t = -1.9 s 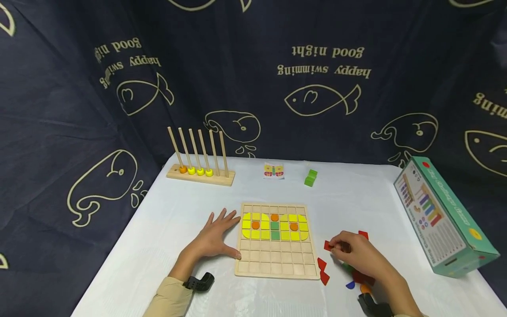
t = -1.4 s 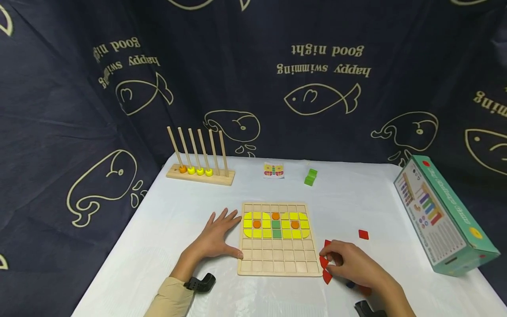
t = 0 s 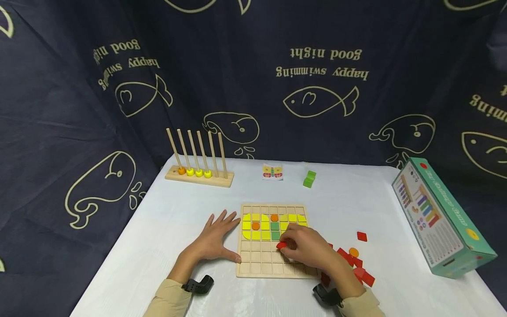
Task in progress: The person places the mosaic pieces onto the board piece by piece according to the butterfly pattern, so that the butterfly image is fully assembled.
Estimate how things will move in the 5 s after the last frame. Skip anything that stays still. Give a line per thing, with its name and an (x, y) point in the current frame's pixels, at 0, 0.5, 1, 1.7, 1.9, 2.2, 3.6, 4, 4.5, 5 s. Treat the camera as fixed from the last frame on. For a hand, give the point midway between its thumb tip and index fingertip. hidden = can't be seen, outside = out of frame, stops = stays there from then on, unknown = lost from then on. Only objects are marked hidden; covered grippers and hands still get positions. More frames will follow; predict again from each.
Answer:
red quarter-circle tile: (281, 246) (259, 242) (246, 245) stops
red square tile: (330, 246) (330, 246) (330, 246) (330, 246) (330, 246) hidden (303, 241) (284, 242) (265, 244) (256, 246)
right hand: (281, 250) (259, 244) (247, 246) (255, 247) (265, 246) (291, 244) (303, 244) (283, 244) (264, 245) (256, 248)

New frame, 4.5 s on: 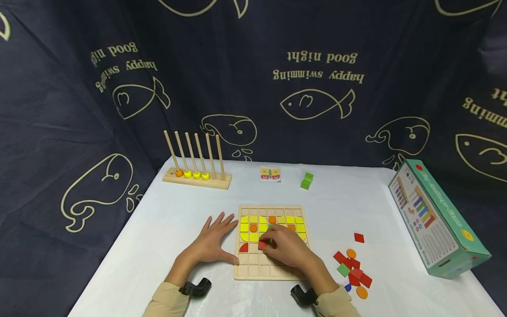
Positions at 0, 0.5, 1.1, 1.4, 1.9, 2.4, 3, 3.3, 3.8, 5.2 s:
red square tile: (339, 257) (339, 257) (339, 257) (339, 257) (339, 257) (339, 256) (319, 249) (301, 245) (276, 246) (264, 247)
right hand: (262, 247) (254, 250) (270, 249) (286, 249) (320, 249) (336, 259) (316, 252) (301, 248) (275, 248) (295, 254)

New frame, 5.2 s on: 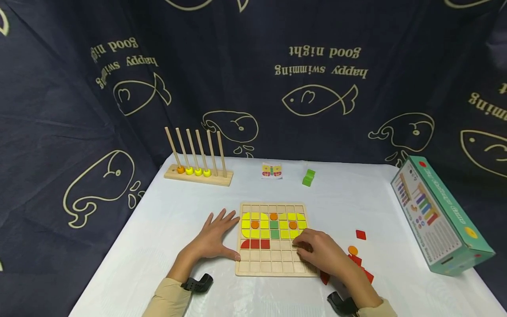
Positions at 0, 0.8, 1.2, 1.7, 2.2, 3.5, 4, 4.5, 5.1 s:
green square tile: hidden (345, 267) (336, 260) (319, 247) (291, 243) (275, 244) stops
red square tile: (360, 234) (360, 234) (360, 234) (360, 234) (360, 234) (360, 234) (360, 234) (360, 236) (339, 235)
right hand: (296, 251) (344, 270) (339, 264) (320, 250) (293, 247) (308, 243) (347, 240) (363, 239) (341, 238)

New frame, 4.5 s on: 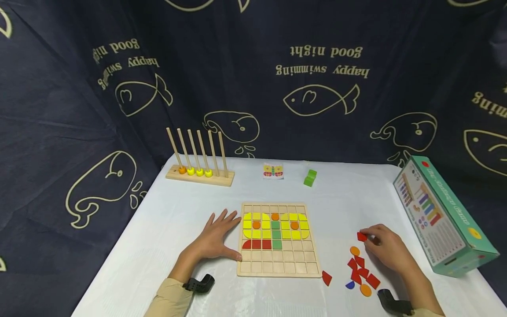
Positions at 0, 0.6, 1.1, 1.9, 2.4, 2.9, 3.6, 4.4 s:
red square tile: (362, 237) (341, 235) (311, 238) (287, 245) stops
right hand: (365, 240) (342, 238) (312, 241) (288, 248) (306, 248) (339, 255) (361, 274) (354, 283)

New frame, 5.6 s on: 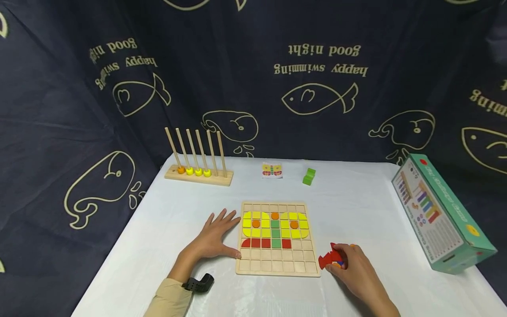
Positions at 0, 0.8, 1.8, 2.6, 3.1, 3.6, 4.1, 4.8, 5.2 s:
red square tile: (328, 258) (322, 233) (297, 245) stops
red quarter-circle tile: hidden (319, 238) hidden hidden (320, 238) (319, 239) (316, 240) (308, 246) (308, 246)
red quarter-circle tile: (334, 247) (323, 221) stops
red quarter-circle tile: (336, 255) hidden (340, 229) stops
orange round tile: (336, 264) hidden hidden hidden (331, 237) stops
blue half-circle tile: (340, 263) hidden (343, 236) stops
right hand: (332, 258) (325, 235) (300, 250) (313, 243) (333, 239) (320, 242) (315, 244) (323, 240) (347, 240)

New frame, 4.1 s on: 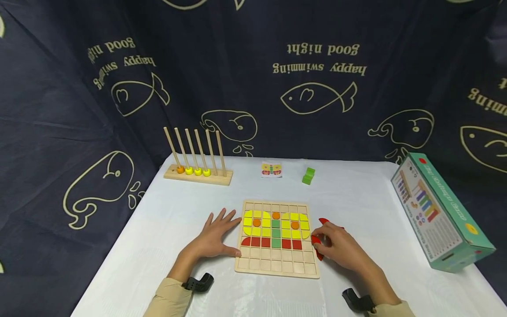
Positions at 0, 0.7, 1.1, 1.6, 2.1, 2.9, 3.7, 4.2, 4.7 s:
red quarter-circle tile: (319, 254) (319, 254) (319, 254) (319, 254) (319, 254) (319, 254) (319, 254) (321, 255) (309, 243)
orange round tile: (331, 236) (331, 236) (331, 236) (331, 236) (331, 236) (331, 236) (320, 239) hidden hidden
blue half-circle tile: (342, 235) (342, 235) (342, 235) (338, 235) (340, 236) (338, 238) (328, 249) (328, 253) (328, 253)
right hand: (315, 244) (322, 240) (346, 239) (336, 239) (341, 240) (339, 242) (322, 253) (319, 257) (309, 247)

